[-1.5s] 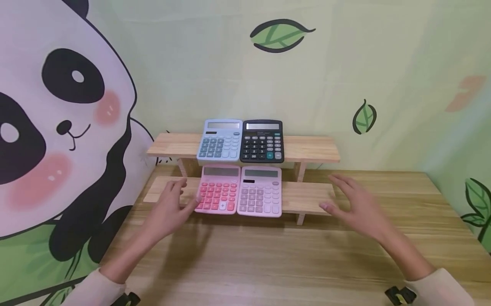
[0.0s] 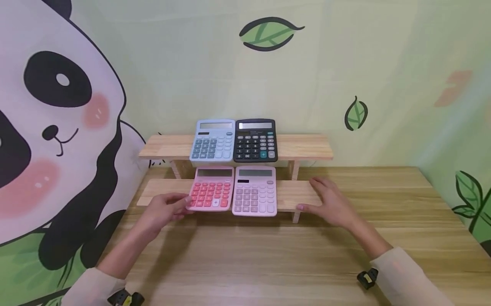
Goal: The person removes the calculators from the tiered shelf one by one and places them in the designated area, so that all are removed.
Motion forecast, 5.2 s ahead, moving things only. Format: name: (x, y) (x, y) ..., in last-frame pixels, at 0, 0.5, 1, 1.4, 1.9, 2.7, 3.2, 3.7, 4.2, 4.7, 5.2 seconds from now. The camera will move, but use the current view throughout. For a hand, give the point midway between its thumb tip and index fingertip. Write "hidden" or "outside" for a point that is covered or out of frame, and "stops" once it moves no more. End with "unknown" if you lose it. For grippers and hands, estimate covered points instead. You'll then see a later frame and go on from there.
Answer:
pink calculator with coral keys: (211, 189) (211, 190) (211, 191) (210, 193) (211, 194) (192, 210) (190, 238) (196, 245) (197, 247) stops
left hand: (192, 194) (193, 193) (196, 193) (196, 195) (199, 194) (181, 204) (179, 229) (184, 239) (184, 242) stops

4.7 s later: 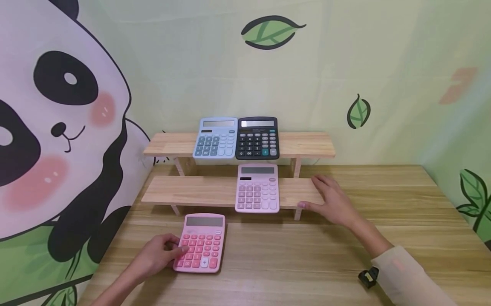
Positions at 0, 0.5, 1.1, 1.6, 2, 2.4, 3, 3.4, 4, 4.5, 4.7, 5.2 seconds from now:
pale lilac calculator: (258, 188) (258, 188) (258, 188) (258, 188) (258, 188) (258, 188) (258, 188) (261, 190) (263, 194) stops
left hand: (187, 239) (187, 239) (187, 239) (186, 224) (209, 193) (234, 184) (245, 183) (245, 184) (249, 189) (248, 190) (246, 186) (245, 193)

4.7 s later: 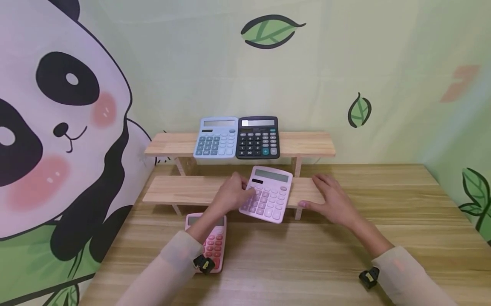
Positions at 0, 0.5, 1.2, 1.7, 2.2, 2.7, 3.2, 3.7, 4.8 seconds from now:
pale lilac calculator: (266, 194) (265, 194) (255, 195) (255, 201) (257, 236) (253, 239) (249, 240) (249, 241) (253, 243)
left hand: (247, 185) (246, 192) (238, 193) (237, 195) (240, 220) (237, 226) (234, 229) (234, 230) (233, 220)

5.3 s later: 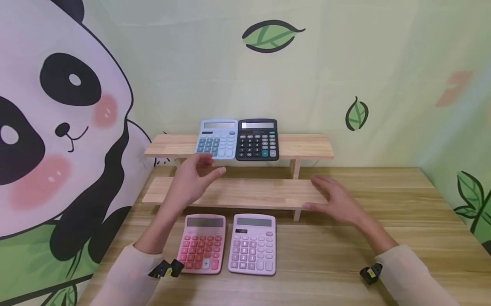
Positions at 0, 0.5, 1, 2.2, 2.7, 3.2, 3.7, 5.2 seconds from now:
light blue calculator: (216, 139) (216, 139) (217, 139) (212, 150) (212, 158) (214, 169) (216, 194) (173, 210)
left hand: (218, 163) (204, 150) (208, 146) (200, 156) (197, 159) (197, 166) (200, 184) (162, 199)

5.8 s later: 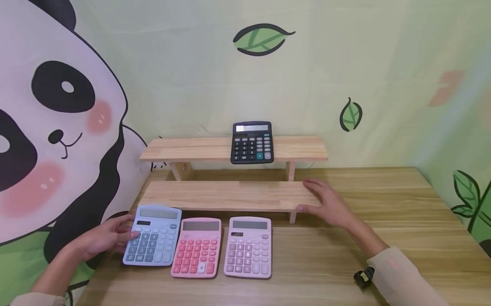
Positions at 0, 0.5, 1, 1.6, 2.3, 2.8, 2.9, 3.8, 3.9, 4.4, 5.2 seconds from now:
light blue calculator: (153, 235) (152, 246) (147, 245) stops
black calculator: (252, 142) (252, 142) (252, 142) (252, 142) (252, 143) (251, 147) (249, 152) (260, 175) (263, 185) (275, 234) (301, 251)
left hand: (145, 220) (147, 231) (149, 220) (198, 173) (231, 156) (232, 160) (232, 163) (240, 172) (243, 180) (256, 221) (281, 236)

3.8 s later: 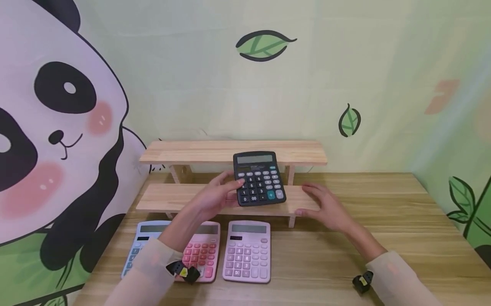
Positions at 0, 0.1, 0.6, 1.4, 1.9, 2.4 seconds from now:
black calculator: (259, 178) (262, 188) (274, 238) (300, 255) stops
left hand: (240, 175) (243, 184) (255, 225) (280, 240) (278, 242) (279, 246)

